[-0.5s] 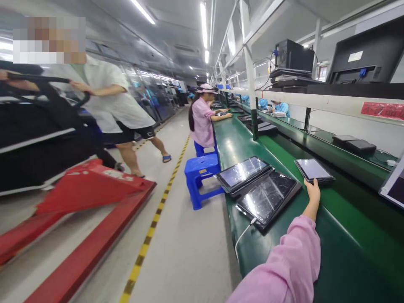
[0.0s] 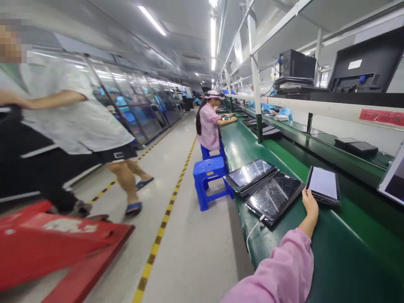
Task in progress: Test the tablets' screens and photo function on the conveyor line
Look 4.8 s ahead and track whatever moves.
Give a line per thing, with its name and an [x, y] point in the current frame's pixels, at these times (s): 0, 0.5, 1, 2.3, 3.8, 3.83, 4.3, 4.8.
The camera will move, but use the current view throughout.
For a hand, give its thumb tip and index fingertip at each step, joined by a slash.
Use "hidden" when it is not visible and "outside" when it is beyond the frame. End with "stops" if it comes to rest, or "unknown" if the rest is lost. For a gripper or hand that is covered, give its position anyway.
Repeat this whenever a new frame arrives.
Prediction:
black tablet in clear film: [324, 183] [315, 235] [325, 278] [324, 278] [336, 281] stops
left hand: [315, 185]/[312, 183] [307, 190]/[311, 196] [355, 221]/[358, 220] [309, 252]/[306, 227] outside outside outside [331, 298]/[329, 278]

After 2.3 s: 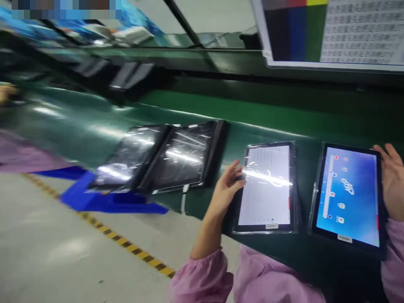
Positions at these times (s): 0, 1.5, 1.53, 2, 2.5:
left hand: [246, 181]/[239, 162] [318, 245]/[314, 199] [318, 245]/[314, 199] [324, 247]/[321, 202] [266, 202]/[266, 188]
right hand: [386, 161]/[387, 146] [378, 169]/[378, 162] [378, 169]/[378, 162] [379, 172]/[381, 164] [378, 174]/[383, 165]

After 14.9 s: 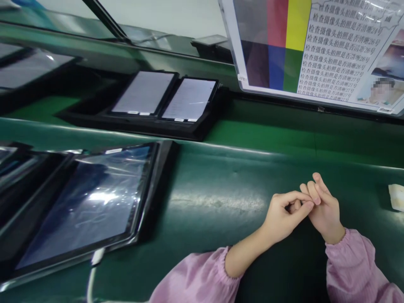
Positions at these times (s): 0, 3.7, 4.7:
black tray with two tablets: [161, 104] [293, 232] [310, 227]
left hand: [314, 203]/[314, 208] [270, 261]/[246, 222] [272, 271]/[262, 233]
right hand: [314, 186]/[315, 183] [348, 256]/[371, 209] [357, 254]/[372, 211]

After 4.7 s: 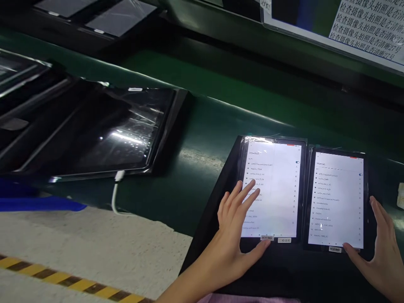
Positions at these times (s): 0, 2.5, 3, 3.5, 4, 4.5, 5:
black tray with two tablets: [303, 206] [266, 187] [260, 179] [302, 213] stops
left hand: [262, 228]/[258, 191] [241, 185]/[235, 182] [234, 192]/[246, 180] [235, 176]/[247, 164] [234, 217]/[230, 180] [225, 223]/[231, 187] [233, 223]/[233, 185]

